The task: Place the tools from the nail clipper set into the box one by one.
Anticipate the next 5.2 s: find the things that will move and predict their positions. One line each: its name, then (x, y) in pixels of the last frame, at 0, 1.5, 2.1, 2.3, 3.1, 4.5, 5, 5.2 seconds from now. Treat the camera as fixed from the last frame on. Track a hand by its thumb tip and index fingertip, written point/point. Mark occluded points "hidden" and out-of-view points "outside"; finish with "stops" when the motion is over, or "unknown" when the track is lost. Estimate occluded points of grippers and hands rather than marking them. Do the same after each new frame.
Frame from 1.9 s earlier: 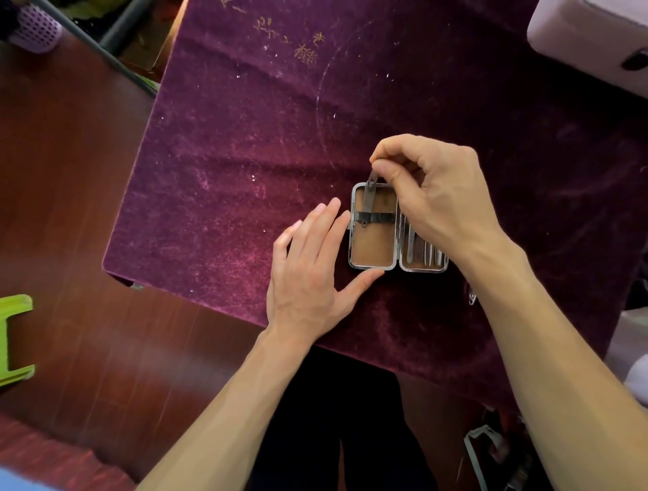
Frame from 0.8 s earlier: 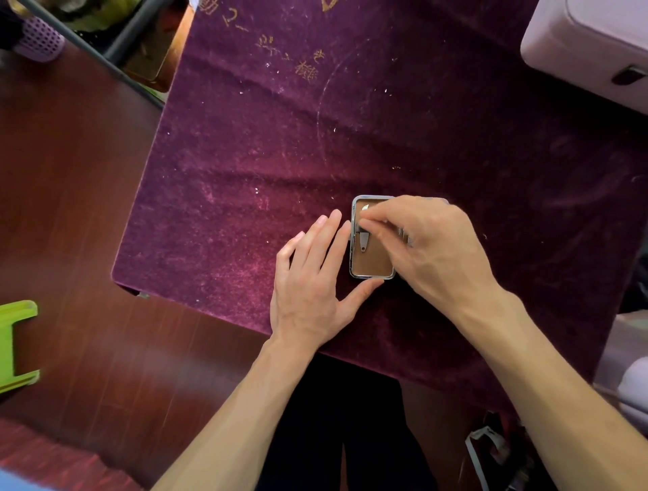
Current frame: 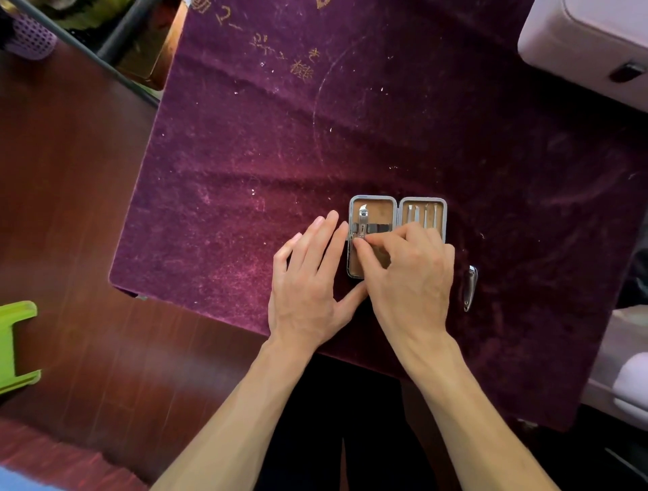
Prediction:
shiny silver nail clipper: (470, 288) (436, 277) (418, 286) (417, 287) (408, 280) (386, 196) (386, 220) (386, 226)
left hand: (365, 269)/(335, 223) (413, 282)/(432, 290) (405, 286)/(432, 287) (404, 287)/(431, 295) (396, 283)/(413, 289) (388, 275)/(365, 224) (386, 274)/(371, 225) (386, 274)/(373, 228)
right hand: (364, 241)/(370, 244) (433, 287)/(443, 276) (421, 304)/(434, 288) (427, 303)/(439, 287) (428, 253)/(425, 231) (394, 166)/(388, 159) (392, 192)/(385, 186) (392, 199)/(387, 192)

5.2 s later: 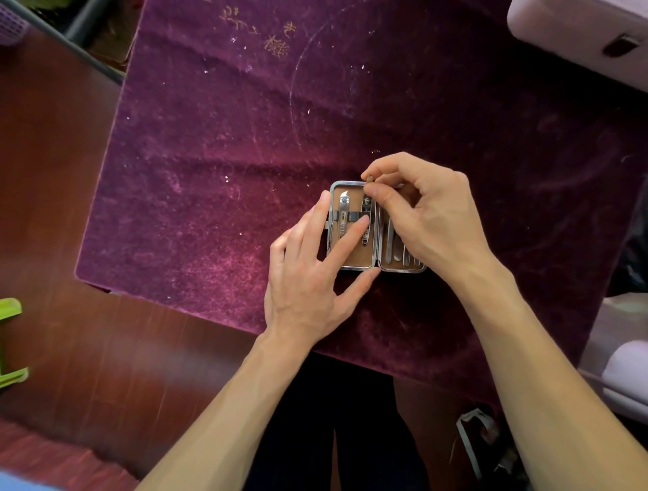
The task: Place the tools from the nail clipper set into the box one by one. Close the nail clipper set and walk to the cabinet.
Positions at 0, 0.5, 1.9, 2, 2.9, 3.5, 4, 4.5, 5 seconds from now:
brown manicure set case: (378, 228) (378, 228) (378, 228) (378, 228) (379, 227) (385, 227) (392, 226) (402, 231) (415, 226)
left hand: (369, 264)/(354, 216) (368, 264)/(356, 218) (353, 262)/(347, 224) (352, 262)/(347, 225) (324, 227)/(332, 210) (334, 220)/(345, 207) (350, 238)/(374, 223) (381, 241)/(377, 178) (395, 232)/(398, 205)
right hand: (373, 184)/(367, 177) (373, 184)/(369, 178) (363, 270)/(367, 249) (361, 271)/(366, 250) (424, 252)/(429, 234) (423, 252)/(428, 232) (363, 270)/(402, 222) (421, 254)/(420, 220) (429, 244)/(428, 213)

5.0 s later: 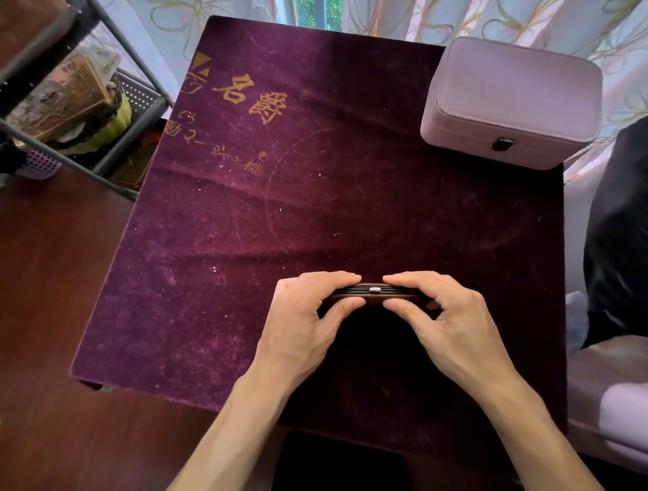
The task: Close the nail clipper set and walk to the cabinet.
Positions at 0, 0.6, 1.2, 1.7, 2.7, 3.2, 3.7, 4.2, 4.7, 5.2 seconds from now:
brown manicure set case: (375, 293) (373, 292) outside hidden hidden outside outside outside outside outside
left hand: (358, 300)/(357, 276) (359, 298)/(358, 277) outside outside outside outside outside outside outside outside
right hand: (390, 307)/(384, 281) (373, 306)/(370, 287) outside unknown

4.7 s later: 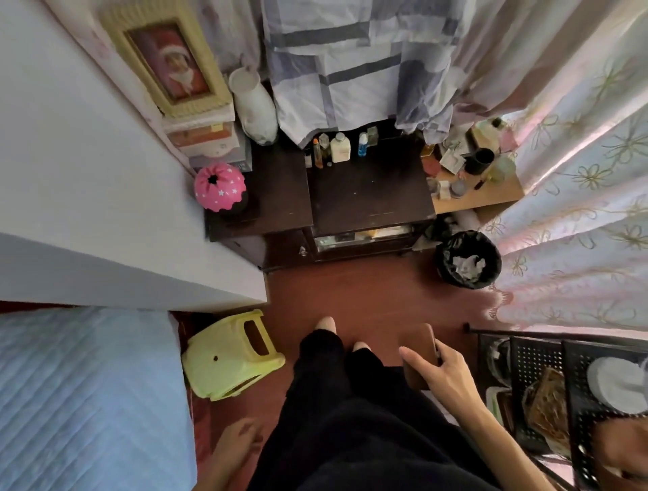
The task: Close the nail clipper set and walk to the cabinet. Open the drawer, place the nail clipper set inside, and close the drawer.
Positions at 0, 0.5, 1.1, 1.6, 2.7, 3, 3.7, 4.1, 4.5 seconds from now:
brown manicure set case: (418, 354) (405, 275) (423, 245) (394, 260) (393, 276) (396, 280) (392, 269) (370, 262) (367, 267)
dark wooden drawer: (366, 250) (366, 250) (366, 250) (366, 250) (366, 250) (364, 252) (366, 264) stops
left hand: (255, 435)/(261, 439) (284, 283)/(289, 287) (342, 275)/(346, 278) (363, 272)/(367, 272) (349, 253)/(358, 254) (350, 256)/(359, 257) (351, 279)/(360, 279) (348, 280)/(362, 281) (346, 278)/(353, 281)
right hand: (403, 351)/(407, 354) (390, 270)/(396, 278) (414, 234)/(416, 249) (389, 253)/(390, 265) (390, 272)/(392, 281) (394, 276)/(394, 283) (395, 264)/(392, 263) (367, 258)/(365, 256) (364, 265)/(362, 264)

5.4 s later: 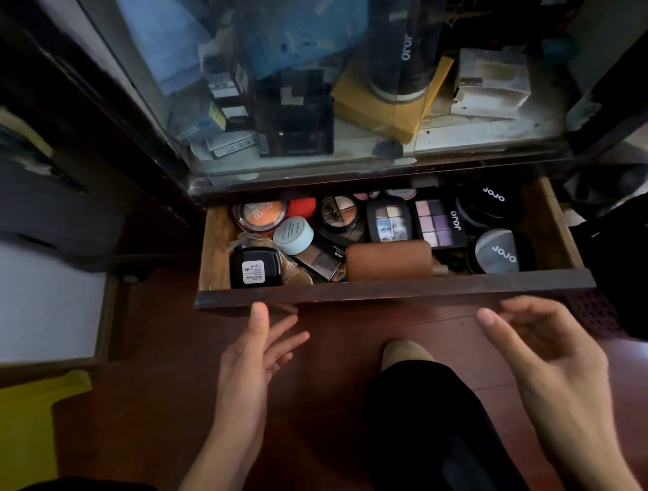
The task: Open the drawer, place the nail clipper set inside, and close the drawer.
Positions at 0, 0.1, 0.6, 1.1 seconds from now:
dark wooden drawer: (387, 251) (387, 251) (389, 249) (380, 212)
left hand: (259, 309)/(292, 313) (261, 308)/(286, 315) (260, 307)/(275, 312) (263, 234)/(278, 254)
right hand: (494, 318)/(501, 307) (492, 320)/(517, 306) (488, 298)/(533, 301) (462, 223)/(511, 229)

